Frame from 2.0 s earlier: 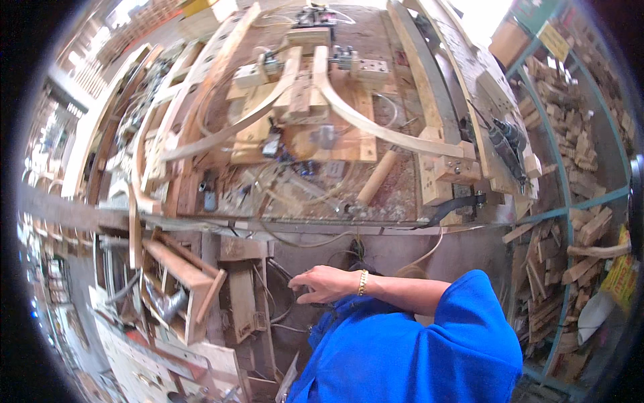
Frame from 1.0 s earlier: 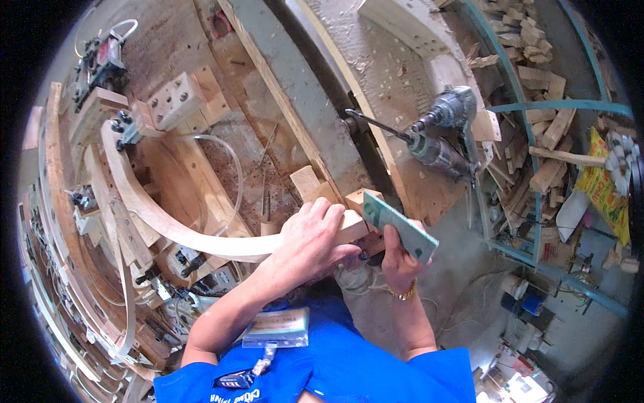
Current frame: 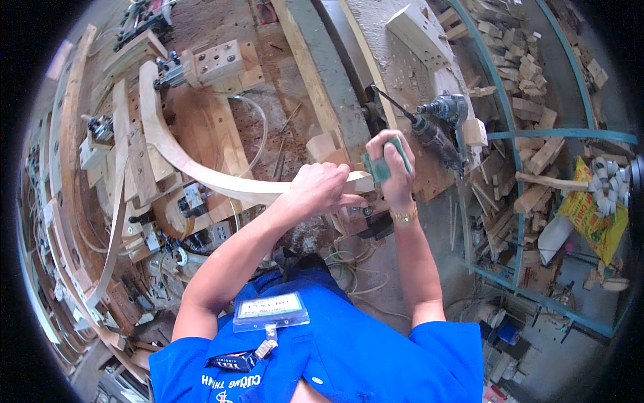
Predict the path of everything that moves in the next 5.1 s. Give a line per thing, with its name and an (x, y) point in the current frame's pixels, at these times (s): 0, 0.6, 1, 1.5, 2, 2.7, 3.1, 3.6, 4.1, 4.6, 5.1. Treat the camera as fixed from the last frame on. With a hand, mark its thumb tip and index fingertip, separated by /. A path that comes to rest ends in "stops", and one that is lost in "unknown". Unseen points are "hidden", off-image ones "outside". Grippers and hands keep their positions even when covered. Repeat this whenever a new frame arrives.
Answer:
green rectangular pad: (387, 161) (385, 170) (388, 178) stops
curved wooden chair leg: (119, 201) (119, 201) (119, 201) (119, 201) (129, 241) (130, 236) (127, 239) stops
left hand: (362, 205)/(334, 182) (364, 203)/(331, 182) (365, 203)/(332, 183) (247, 257)/(238, 239) (152, 186)/(136, 167) (151, 185)/(139, 172) (148, 185)/(138, 174) (134, 177)/(139, 173) (146, 186)/(134, 175) (150, 183)/(142, 175) (150, 184)/(136, 171)
right hand: (389, 148)/(376, 142) (386, 158)/(381, 159) (380, 165)/(376, 163) (409, 244)/(418, 218) (162, 226)/(156, 212) (143, 225)/(141, 216) (143, 223)/(143, 215) (145, 225)/(143, 216) (150, 226)/(145, 214) (141, 214)/(142, 206) (144, 223)/(144, 215)

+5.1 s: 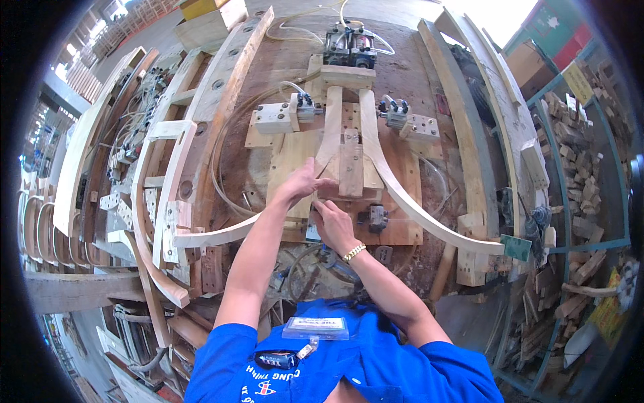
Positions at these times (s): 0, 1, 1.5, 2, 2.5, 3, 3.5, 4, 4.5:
curved wooden chair leg: (262, 218) (263, 217) (267, 217) (281, 208) (280, 209) (280, 209) (273, 215) (264, 217) (263, 218)

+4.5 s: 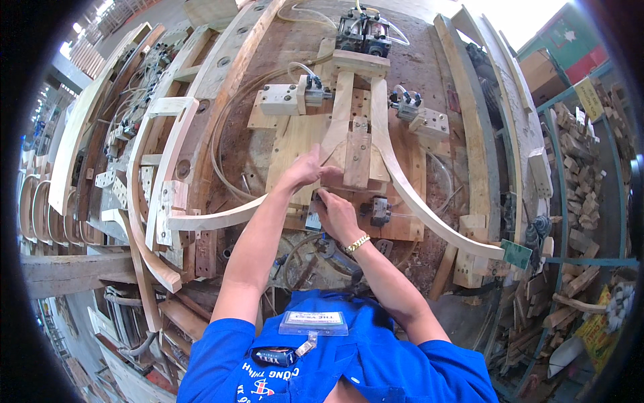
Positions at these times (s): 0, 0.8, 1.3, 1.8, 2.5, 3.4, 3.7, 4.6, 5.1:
left hand: (339, 172)/(319, 154) (336, 170)/(321, 151) (336, 169)/(320, 153) (332, 169)/(320, 156) (337, 173)/(320, 154) (338, 175)/(318, 156) (339, 170)/(320, 152) (338, 172)/(321, 151) (358, 153)/(340, 124)
right hand: (315, 202)/(318, 194) (314, 201)/(316, 192) (313, 201)/(316, 193) (314, 193)/(315, 187) (316, 204)/(317, 191) (316, 207)/(316, 193) (317, 204)/(317, 189) (364, 138)/(376, 120) (363, 160)/(376, 138)

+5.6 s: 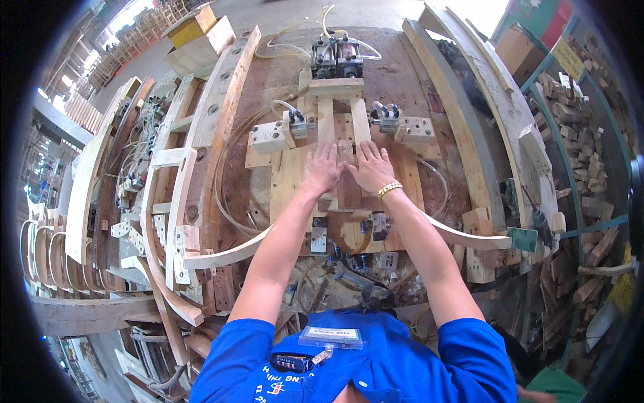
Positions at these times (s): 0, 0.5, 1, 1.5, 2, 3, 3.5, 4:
curved wooden chair leg: (415, 210) (416, 208) (419, 210) (416, 210) (396, 203) (405, 206) (403, 203) (395, 201)
curved wooden chair leg: (269, 233) (272, 230) (278, 227) (273, 225) (262, 225) (280, 220) (270, 223) (259, 233)
left hand: (347, 163)/(333, 142) (346, 165)/(331, 145) (344, 168)/(330, 147) (335, 169)/(310, 164) (325, 160)/(309, 171) (331, 160)/(319, 173) (335, 177)/(316, 173) (330, 172)/(311, 165)
right hand: (349, 165)/(360, 144) (350, 164)/(357, 143) (354, 168)/(360, 148) (377, 195)/(377, 175) (407, 217)/(407, 215) (414, 212)/(416, 211) (410, 214)/(412, 212) (405, 214)/(407, 211)

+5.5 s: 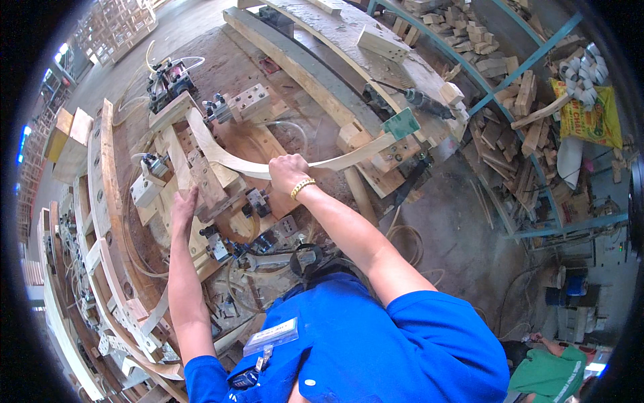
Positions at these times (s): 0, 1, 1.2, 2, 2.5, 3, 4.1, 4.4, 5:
curved wooden chair leg: (176, 267) (178, 260) (177, 266) (181, 261) (181, 260) (182, 235) stops
left hand: (196, 186)/(182, 193) (199, 186)/(181, 193) (200, 184)/(186, 193) (203, 184)/(187, 192) (203, 183)/(185, 193) (244, 162)/(239, 149) (257, 188)/(254, 162) (253, 182)/(255, 162) (251, 182)/(254, 164)
right hand: (278, 176)/(278, 173) (281, 174)/(282, 172) (275, 176)/(277, 166) (229, 228)/(224, 219) (202, 225)/(207, 220) (249, 203)/(251, 203) (380, 149)/(396, 139) (404, 124)/(407, 121) (394, 130)/(401, 134)

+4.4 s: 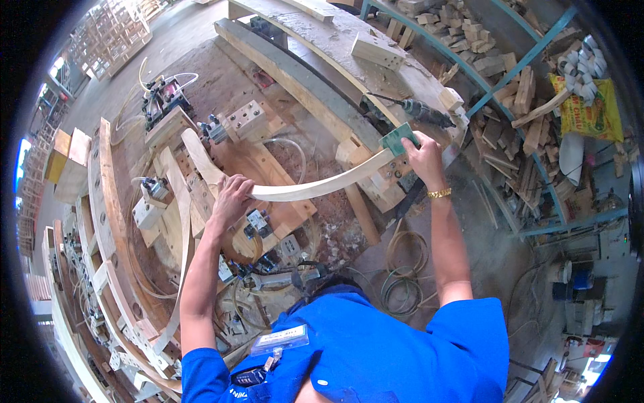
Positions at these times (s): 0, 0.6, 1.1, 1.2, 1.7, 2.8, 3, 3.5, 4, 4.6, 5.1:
curved wooden chair leg: (270, 192) (272, 194) (279, 198) (281, 198) (275, 198) (286, 192) (279, 189) (285, 188) (292, 187) (274, 191) (274, 191)
curved wooden chair leg: (186, 254) (186, 254) (186, 254) (186, 254) (186, 254) (186, 279) (185, 275) (182, 276) (174, 269) stops
left hand: (253, 202)/(254, 182) (252, 201)/(254, 184) (255, 206)/(254, 189) (256, 207)/(254, 189) (255, 206)/(253, 188) (198, 200)/(184, 205) (198, 199)/(186, 205) (198, 200)/(184, 206) (216, 172)/(183, 173) (222, 174)/(190, 167) (216, 176)/(193, 172)
right hand: (403, 138)/(406, 134) (393, 144)/(400, 147) (398, 148)/(406, 149) (398, 147)/(406, 147) (282, 205)/(281, 177) (224, 181)/(226, 164) (225, 180)/(227, 162) (225, 181)/(229, 164) (255, 196)/(245, 177) (266, 233)/(262, 228) (261, 233)/(256, 220)

